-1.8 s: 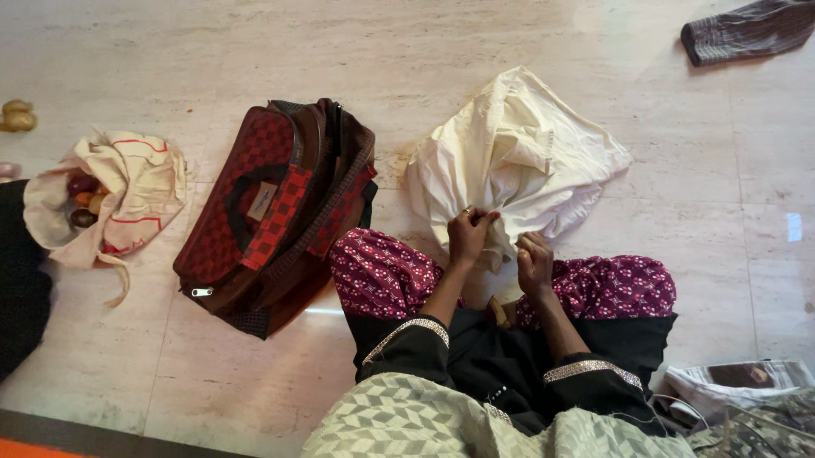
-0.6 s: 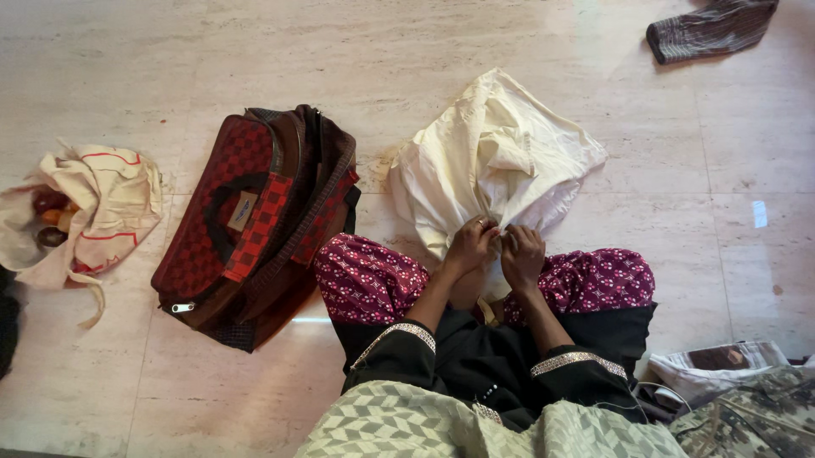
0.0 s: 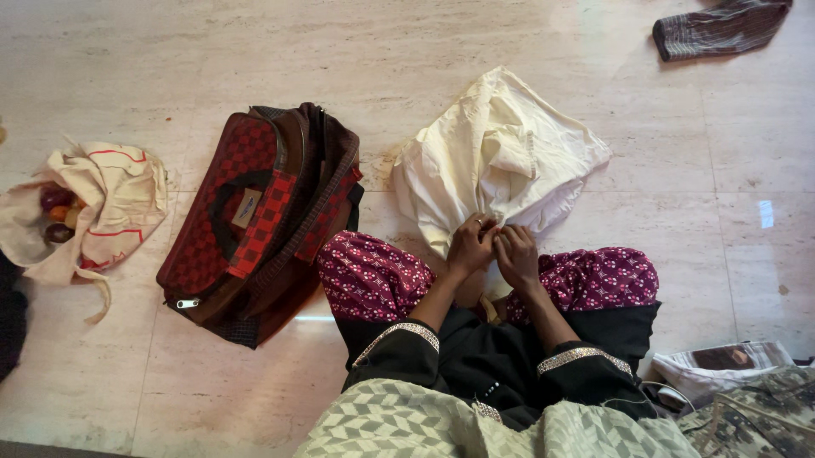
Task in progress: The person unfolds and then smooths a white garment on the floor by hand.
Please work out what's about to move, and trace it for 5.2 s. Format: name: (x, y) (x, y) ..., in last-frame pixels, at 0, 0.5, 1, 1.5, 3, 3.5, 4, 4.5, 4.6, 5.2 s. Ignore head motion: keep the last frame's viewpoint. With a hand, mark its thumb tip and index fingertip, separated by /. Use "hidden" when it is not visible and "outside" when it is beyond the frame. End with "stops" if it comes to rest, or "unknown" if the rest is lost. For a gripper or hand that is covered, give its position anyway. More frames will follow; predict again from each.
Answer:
white shirt: (498, 158) (500, 157) (498, 160) (503, 177) (512, 164) (497, 158) stops
left hand: (495, 227)/(493, 223) (495, 228)/(494, 219) (478, 217)/(481, 211) (445, 307)/(416, 286) (472, 202)/(474, 193) (486, 229)/(487, 220) (475, 224)/(473, 220) (487, 224)/(488, 219) (487, 226)/(491, 222) (485, 237)/(482, 226)
right hand: (497, 237)/(499, 231) (500, 234)/(498, 231) (506, 222)/(506, 231) (534, 225)/(537, 218) (542, 235)/(536, 233) (498, 253)/(494, 245) (494, 251)/(492, 243) (486, 238)/(492, 229) (490, 235)/(497, 225) (492, 233)/(495, 231)

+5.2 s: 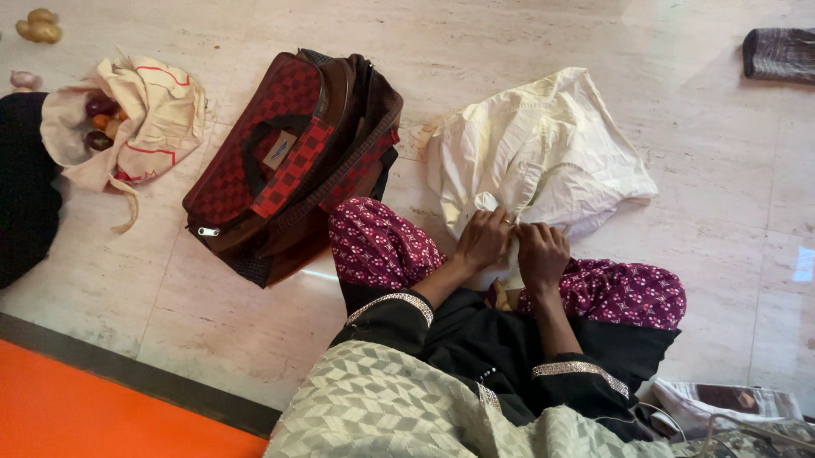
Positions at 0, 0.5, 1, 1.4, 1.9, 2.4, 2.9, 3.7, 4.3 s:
white shirt: (537, 158) (535, 157) (534, 158) (531, 179) (536, 163) (545, 145) (557, 130) (577, 126) (549, 152)
left hand: (510, 231)/(508, 220) (517, 232)/(513, 221) (512, 224)/(507, 211) (407, 166)/(411, 163) (502, 269)/(486, 205) (437, 136)/(433, 140) (422, 102)/(399, 99) (501, 240)/(501, 222) (453, 201)/(462, 197)
right hand: (518, 229)/(522, 227) (524, 225)/(528, 226) (521, 229)/(523, 224) (637, 245)/(630, 235) (515, 243)/(575, 201) (700, 135)/(693, 124) (627, 169)/(659, 170) (535, 124)/(544, 103) (512, 249)/(493, 238)

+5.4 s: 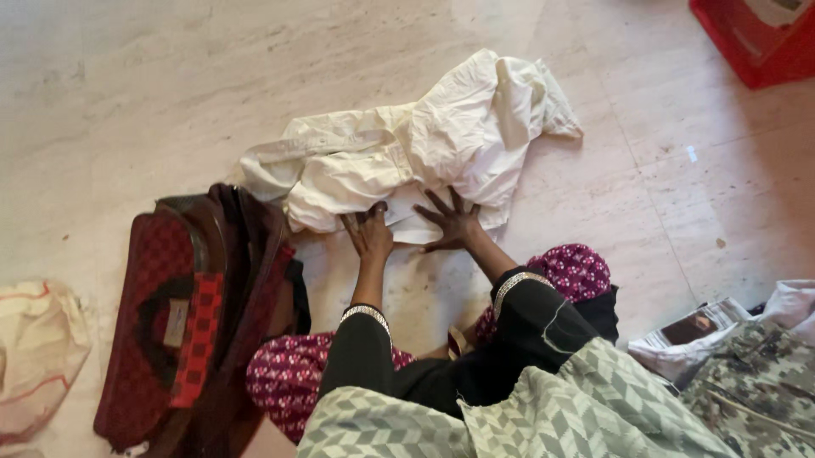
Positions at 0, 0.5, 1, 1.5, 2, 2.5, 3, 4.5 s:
white shirt: (414, 150) (400, 128) (416, 151) (423, 113) (421, 134) stops
left hand: (383, 224)/(384, 205) (343, 198)/(341, 199) (362, 233)/(360, 239) (379, 158)/(381, 157) (353, 248)/(329, 239) (429, 248)/(417, 224) (409, 236)/(384, 215) (389, 237)/(359, 228)
right hand: (426, 256)/(418, 207) (449, 213)/(452, 167) (455, 231)/(460, 191) (453, 235)/(458, 194) (472, 207)/(488, 182) (435, 241)/(430, 212) (425, 230)/(429, 201) (464, 213)/(481, 193)

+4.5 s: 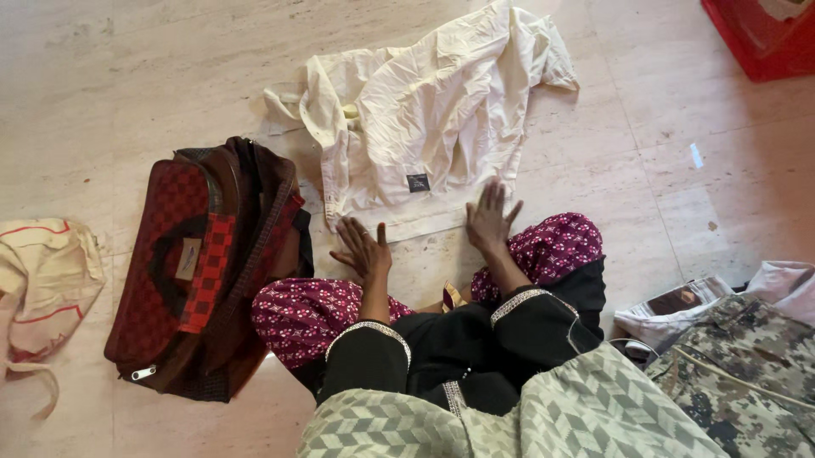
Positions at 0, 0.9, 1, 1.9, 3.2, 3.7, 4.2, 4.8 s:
left hand: (390, 224)/(360, 212) (419, 232)/(391, 211) (411, 230)/(383, 212) (419, 224)/(398, 203) (380, 220)/(350, 205) (381, 219)/(350, 206) (373, 215)/(343, 204) (395, 224)/(364, 207)
right hand: (468, 204)/(487, 184) (447, 219)/(468, 195) (454, 216)/(480, 195) (443, 218)/(453, 193) (452, 204)/(474, 181) (468, 197)/(493, 177) (475, 191)/(501, 173) (455, 213)/(472, 188)

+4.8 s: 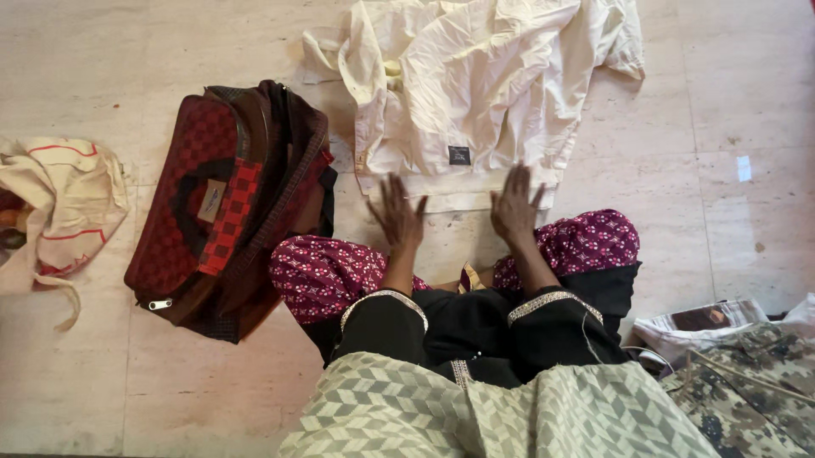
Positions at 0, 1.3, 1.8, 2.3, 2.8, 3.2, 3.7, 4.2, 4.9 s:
white shirt: (471, 92) (480, 82) (478, 76) (482, 75) (482, 77) (480, 78) (477, 77) (479, 85) (462, 74)
left hand: (429, 196)/(399, 174) (438, 205)/(411, 178) (430, 196)/(399, 174) (429, 195)/(397, 178) (434, 198)/(403, 180) (452, 203)/(432, 176) (444, 198)/(426, 174) (445, 200)/(424, 176) (411, 185)/(380, 170)
right hand: (492, 192)/(514, 168) (483, 192)/(508, 172) (476, 192)/(504, 172) (489, 187)/(518, 169) (483, 186)/(510, 171) (454, 203)/(466, 177) (463, 194)/(473, 174) (472, 189)/(488, 172) (489, 173)/(515, 159)

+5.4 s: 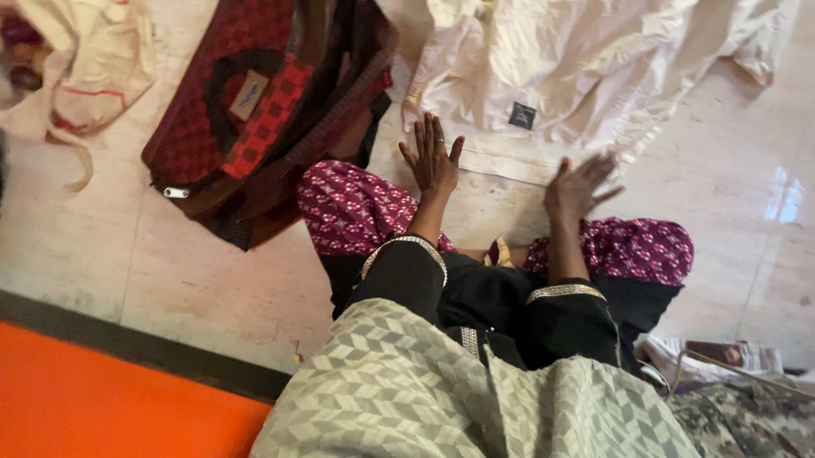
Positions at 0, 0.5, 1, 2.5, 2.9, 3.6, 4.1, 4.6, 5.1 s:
white shirt: (567, 64) (536, 95) (544, 99) (546, 84) (545, 87) (551, 72) (561, 62) (557, 63) (543, 102)
left hand: (468, 143)/(443, 117) (467, 142)/(442, 115) (469, 145)/(441, 120) (470, 150)/(443, 124) (486, 163)/(466, 132) (436, 135)/(404, 95) (437, 129)/(430, 106) (433, 125)/(425, 110) (439, 137)/(430, 115)
right hand: (565, 158)/(600, 153) (569, 160)/(606, 153) (575, 168)/(612, 158) (565, 168)/(595, 160) (544, 171)/(571, 154) (617, 165)/(651, 151) (622, 166)/(638, 152) (625, 165)/(635, 159) (600, 180)/(643, 160)

